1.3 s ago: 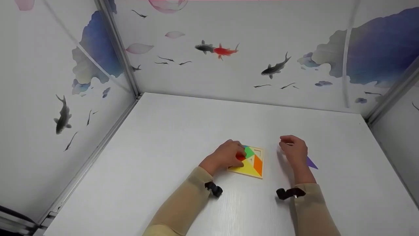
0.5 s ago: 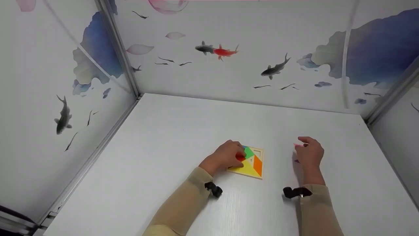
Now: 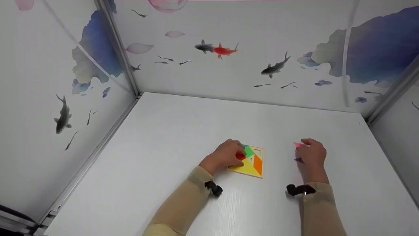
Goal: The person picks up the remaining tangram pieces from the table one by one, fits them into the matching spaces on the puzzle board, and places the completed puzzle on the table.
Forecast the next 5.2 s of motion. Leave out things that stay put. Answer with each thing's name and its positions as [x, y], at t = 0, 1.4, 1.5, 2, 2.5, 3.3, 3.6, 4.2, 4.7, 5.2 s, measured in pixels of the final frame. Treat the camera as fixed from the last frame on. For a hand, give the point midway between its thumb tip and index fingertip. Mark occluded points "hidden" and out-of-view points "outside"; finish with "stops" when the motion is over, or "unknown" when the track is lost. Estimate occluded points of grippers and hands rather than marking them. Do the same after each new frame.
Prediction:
small pink triangle piece: [298, 146] [298, 147] [297, 147] [296, 147] [296, 147] [299, 149] [301, 150] [298, 149] [288, 150] [280, 149]
right hand: [303, 144] [302, 149] [302, 149] [299, 152] [299, 150] [305, 149] [306, 145] [304, 143] [292, 144] [283, 143]

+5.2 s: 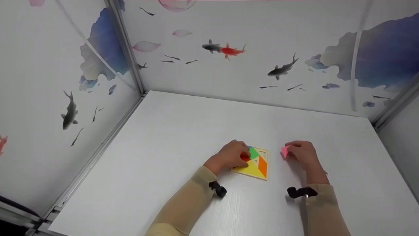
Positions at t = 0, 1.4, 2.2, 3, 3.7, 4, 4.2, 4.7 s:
small pink triangle piece: [285, 151] [274, 152] [264, 155] [261, 157] [257, 159] stops
right hand: [288, 146] [277, 148] [266, 152] [263, 154] [259, 155] stops

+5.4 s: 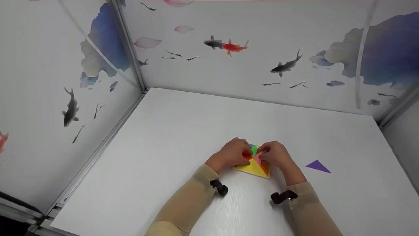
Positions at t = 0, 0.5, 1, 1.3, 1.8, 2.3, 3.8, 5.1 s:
right hand: [260, 155] [260, 155] [260, 156] [260, 155] [260, 155] [261, 155] [277, 142] [305, 150]

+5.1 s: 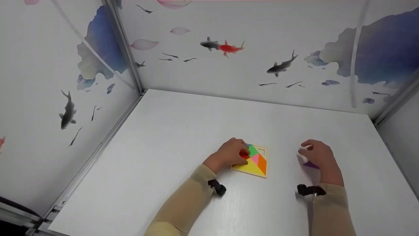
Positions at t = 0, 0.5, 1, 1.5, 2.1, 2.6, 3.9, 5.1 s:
right hand: [302, 149] [304, 156] [306, 162] [309, 161] [312, 161] [311, 161] [311, 162] [307, 160]

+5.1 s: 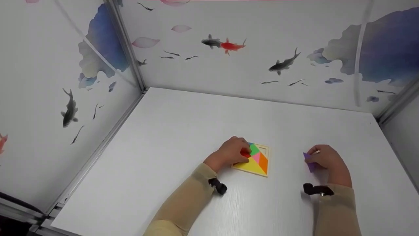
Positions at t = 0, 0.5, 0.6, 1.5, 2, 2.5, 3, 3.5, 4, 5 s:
purple triangle piece: [310, 161] [305, 160] [304, 159] [298, 151] [295, 148] [289, 145] [282, 142] [276, 143] [273, 143] [267, 146]
right hand: [308, 159] [304, 157] [302, 154] [300, 148] [298, 145] [292, 142] [286, 139] [280, 140] [277, 139] [271, 142]

